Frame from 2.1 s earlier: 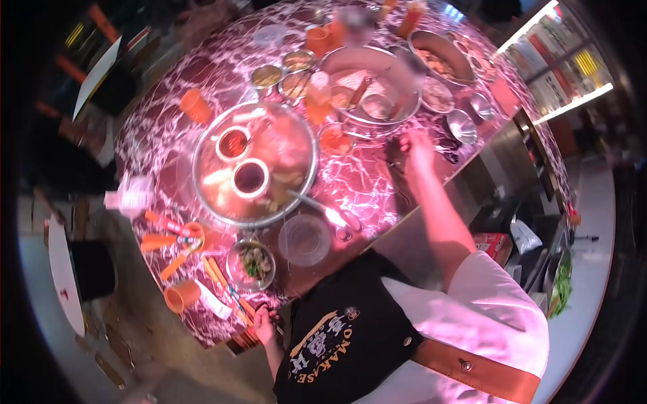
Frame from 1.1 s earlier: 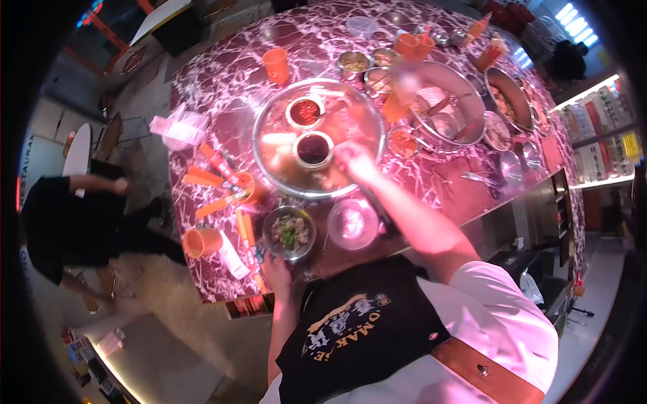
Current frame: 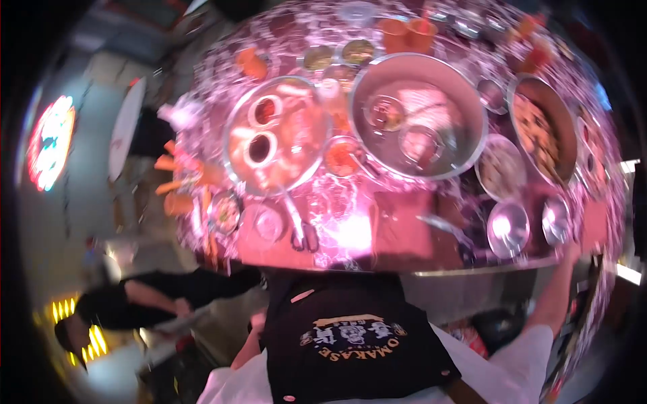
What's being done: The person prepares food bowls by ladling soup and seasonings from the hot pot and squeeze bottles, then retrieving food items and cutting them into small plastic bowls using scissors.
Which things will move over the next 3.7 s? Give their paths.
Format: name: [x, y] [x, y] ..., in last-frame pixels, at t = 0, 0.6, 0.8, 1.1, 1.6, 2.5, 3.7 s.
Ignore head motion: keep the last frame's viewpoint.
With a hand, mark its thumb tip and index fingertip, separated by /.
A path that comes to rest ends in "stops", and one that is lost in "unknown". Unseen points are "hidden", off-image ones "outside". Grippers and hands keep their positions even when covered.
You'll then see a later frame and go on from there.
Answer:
small steel bowl of meat and herbs: [224, 212] [224, 212] [224, 212] [224, 212] [224, 213] [227, 187] [229, 184]
long steel ladle: hidden [605, 214] [621, 197] [520, 170] [254, 161] [281, 153] [270, 149]
left hand: [261, 309]/[261, 310] [289, 302]/[289, 301] [272, 284]/[276, 286] [221, 243]/[223, 241] [221, 229]/[219, 221] [220, 202]/[219, 189] [218, 198]/[217, 185]
right hand: [567, 239]/[571, 240] [596, 220]/[597, 218] [612, 208]/[614, 198] [544, 135]/[527, 119] [238, 184]/[230, 177] [252, 157]/[254, 157] [252, 158]/[255, 154]

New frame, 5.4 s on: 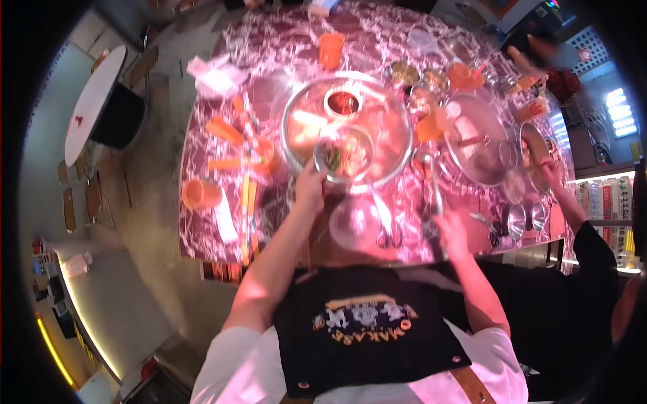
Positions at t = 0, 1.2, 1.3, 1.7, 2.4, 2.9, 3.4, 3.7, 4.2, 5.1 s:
small steel bowl of meat and herbs: [344, 156] [386, 36] stops
bunch of chopsticks in orange sleeves: [249, 217] [249, 217] [249, 217] [248, 202] [323, 205] [350, 17] [317, 34] stops
left hand: [327, 171]/[324, 156] [378, 68]/[374, 61] [339, 114]/[337, 106] [252, 228]/[241, 222] [310, 254]/[303, 239] [281, 227]/[268, 221] [284, 233]/[270, 225] [282, 230]/[269, 225] [269, 250]/[272, 254] [268, 259]/[268, 265]
right hand: [440, 227]/[439, 215] [444, 225]/[444, 212] [443, 225]/[445, 215] [373, 244]/[370, 232] [306, 224]/[311, 222] [343, 10]/[350, 16] [392, 41]/[398, 34] [512, 87]/[514, 90] [478, 72]/[478, 71] [497, 59]/[492, 60]

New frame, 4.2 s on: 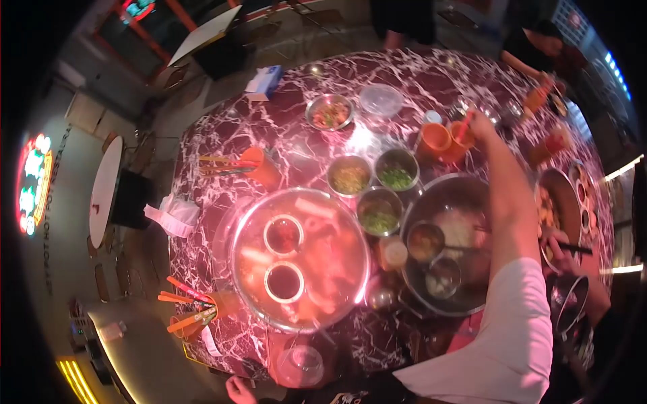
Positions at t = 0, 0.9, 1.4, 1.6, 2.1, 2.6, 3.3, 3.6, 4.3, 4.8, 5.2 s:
black-handled scissors: [329, 355] [329, 355] [329, 355] [328, 348] [334, 351] [339, 347] [351, 350] [349, 357] outside [307, 399] [308, 403]
thin two-pronged metal fork: [290, 355] [290, 355] [290, 355] [290, 355] [274, 344] [250, 293] [256, 286] [249, 283] [289, 374] [291, 367] [291, 369]
white radish piece: hidden hidden hidden hidden hidden [240, 276] [244, 268] [232, 268] [294, 371] [296, 357] [302, 358]
left hand: [235, 378]/[238, 379] [241, 379]/[242, 382] [221, 365]/[216, 361] [253, 375]/[252, 370] [266, 366]/[269, 361] [252, 319]/[251, 312] [262, 306]/[262, 302] [255, 305]/[254, 300] [272, 391]/[273, 386] [276, 382]/[280, 382] [275, 384]/[277, 380]
right hand: [467, 118]/[467, 115] [489, 90]/[483, 92] [302, 347]/[303, 341] [335, 370]/[344, 365] [342, 371]/[350, 361] [342, 367]/[356, 355] [356, 367]/[364, 359] [359, 375]/[365, 367] outside outside/[325, 403] outside

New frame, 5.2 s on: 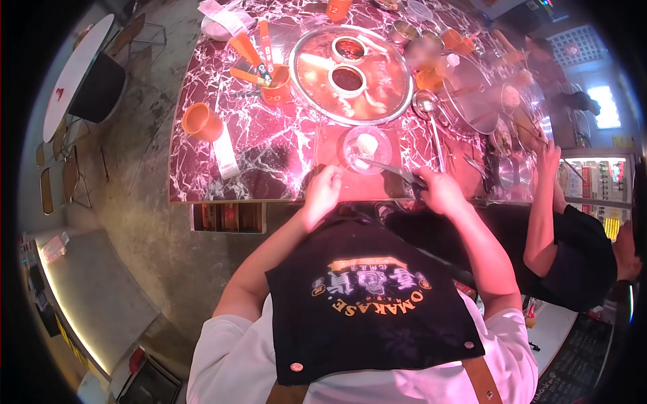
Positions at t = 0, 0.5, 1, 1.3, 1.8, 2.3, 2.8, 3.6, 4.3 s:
black-handled scissors: [399, 173] [410, 173] [403, 162] [411, 159] [422, 172] [425, 153] [435, 159] [407, 247] hidden
thin two-pronged metal fork: [350, 162] [350, 162] [350, 166] [345, 165] [320, 154] [334, 145] [331, 141] [320, 228] [362, 242]
left hand: [337, 176]/[337, 173] [334, 178]/[338, 177] [335, 184]/[334, 177] [330, 181]/[329, 177] [306, 174]/[305, 168] [328, 164]/[327, 167] [334, 160]/[332, 162] [321, 244]/[317, 242] [351, 262]/[347, 260]
right hand: [422, 194]/[421, 170] [428, 206]/[433, 179] [422, 190]/[427, 160] [439, 187]/[435, 163] [424, 200]/[431, 175] [408, 177]/[416, 164] [424, 179]/[427, 161] [412, 266]/[413, 249] [467, 245]/[469, 238]

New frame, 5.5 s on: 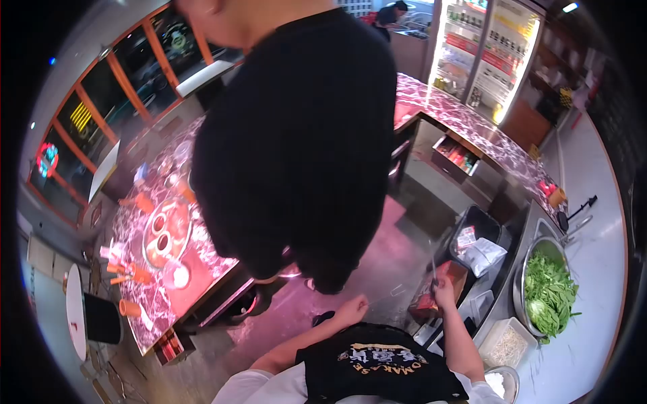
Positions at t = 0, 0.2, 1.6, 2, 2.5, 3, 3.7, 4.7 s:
black-handled scissors: [435, 268] [426, 207] hidden [302, 106] [315, 101] [324, 109] [328, 99] hidden
thin two-pronged metal fork: [352, 285] [384, 272] [358, 198] [355, 191] [348, 201] [355, 204] [360, 204] [362, 332]
fried tofu puff: hidden hidden hidden hidden hidden [303, 107] [311, 88] hidden
left hand: [364, 306]/[363, 303] [379, 277]/[377, 274] [373, 199]/[372, 202] [372, 193]/[372, 195] [365, 205]/[365, 206] [373, 209]/[372, 211] [370, 218]/[369, 220] [379, 333]/[380, 333]
right hand: [432, 286]/[435, 279] [430, 227]/[432, 219] [297, 111]/[292, 110] [306, 105]/[303, 107] [322, 99]/[319, 101] [331, 108]/[327, 109] [332, 99]/[331, 101] [344, 107]/[345, 105]

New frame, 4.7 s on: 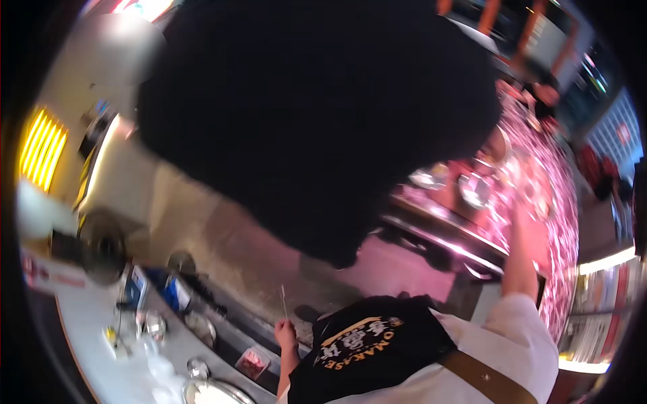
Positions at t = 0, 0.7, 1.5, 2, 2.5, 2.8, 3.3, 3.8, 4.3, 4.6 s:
black-handled scissors: hidden hidden hidden [256, 114] [269, 103] [267, 102] [268, 109] [265, 113] [263, 106] [264, 107]
thin two-pronged metal fork: [284, 302] [197, 137] [242, 107] [243, 102] [259, 108] [255, 107] [257, 111] [253, 109] [250, 106] [241, 102]
left hand: [288, 318]/[289, 320] [195, 148]/[197, 148] [240, 122]/[242, 122] [235, 103]/[239, 103] [251, 110]/[254, 111] [247, 109]/[250, 108] [247, 113]/[251, 115] [246, 111]/[249, 111] [240, 109]/[246, 109] [227, 109]/[231, 109]
right hand: [516, 189]/[519, 190] [402, 276]/[406, 279] [225, 257]/[231, 264] [245, 128]/[256, 121] [268, 113]/[274, 103] [267, 110]/[276, 102] [263, 118]/[273, 111] [260, 124]/[269, 117] [257, 116]/[270, 109] [261, 115]/[268, 111]

